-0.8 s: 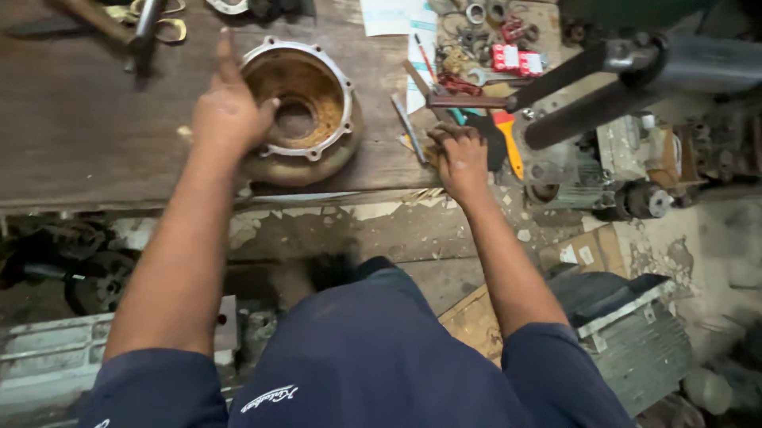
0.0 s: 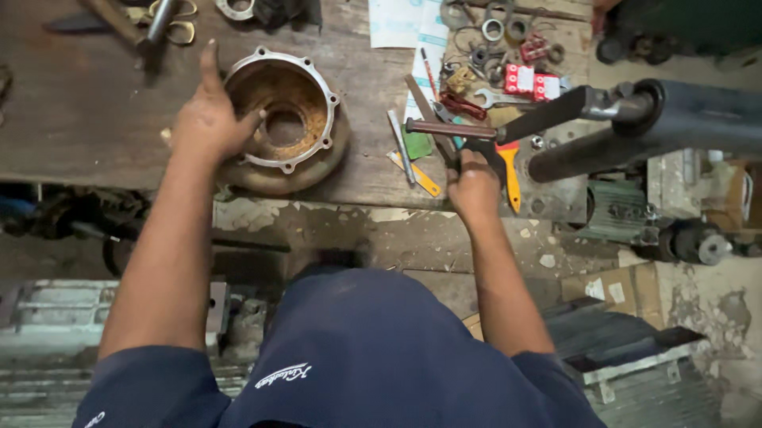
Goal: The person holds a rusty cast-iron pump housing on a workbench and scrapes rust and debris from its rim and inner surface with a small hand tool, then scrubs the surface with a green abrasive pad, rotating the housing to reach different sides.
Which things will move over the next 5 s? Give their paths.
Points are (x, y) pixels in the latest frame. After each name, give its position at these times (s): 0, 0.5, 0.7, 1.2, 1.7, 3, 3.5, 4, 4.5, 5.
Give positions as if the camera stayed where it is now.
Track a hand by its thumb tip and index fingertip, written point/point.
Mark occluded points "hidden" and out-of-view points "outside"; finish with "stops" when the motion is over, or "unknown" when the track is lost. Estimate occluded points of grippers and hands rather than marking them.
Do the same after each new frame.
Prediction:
rusty cast-iron pump housing: (281, 119) (283, 123) (289, 125) (301, 125) (304, 127) stops
small dark abrasive pad: (468, 159) (394, 198) (371, 181) (362, 165) (356, 177) (374, 162) (368, 163) (362, 173) (360, 171) (368, 166)
left hand: (261, 117)/(200, 41) (262, 121)/(202, 46) (268, 122)/(208, 49) (293, 127)/(233, 51) (296, 129)/(235, 56) (302, 129)/(245, 63) (303, 129)/(247, 61) (305, 129)/(245, 58) (305, 129)/(247, 60) (308, 128)/(253, 62)
right hand: (453, 173)/(462, 161) (385, 198)/(388, 192) (361, 182)/(372, 174) (349, 160)/(366, 159) (353, 166)/(368, 163) (359, 157)/(378, 160) (354, 159)/(371, 160) stops

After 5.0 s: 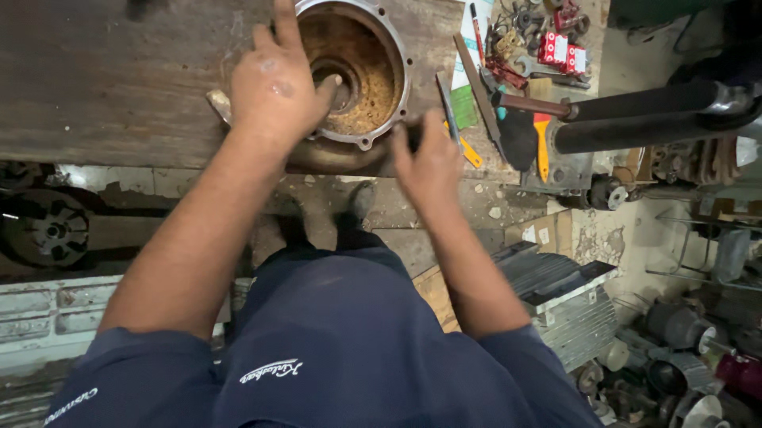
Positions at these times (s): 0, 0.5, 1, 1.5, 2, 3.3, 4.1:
small dark abrasive pad: (413, 134) (413, 134) (409, 137) (405, 140) (404, 141) (418, 123) (415, 114)
right hand: (395, 129)/(415, 127) (395, 129)/(417, 130) (396, 130)/(417, 129) (393, 128)/(414, 131) (389, 134)/(409, 132) (389, 129)/(411, 127) (404, 113)/(420, 106)

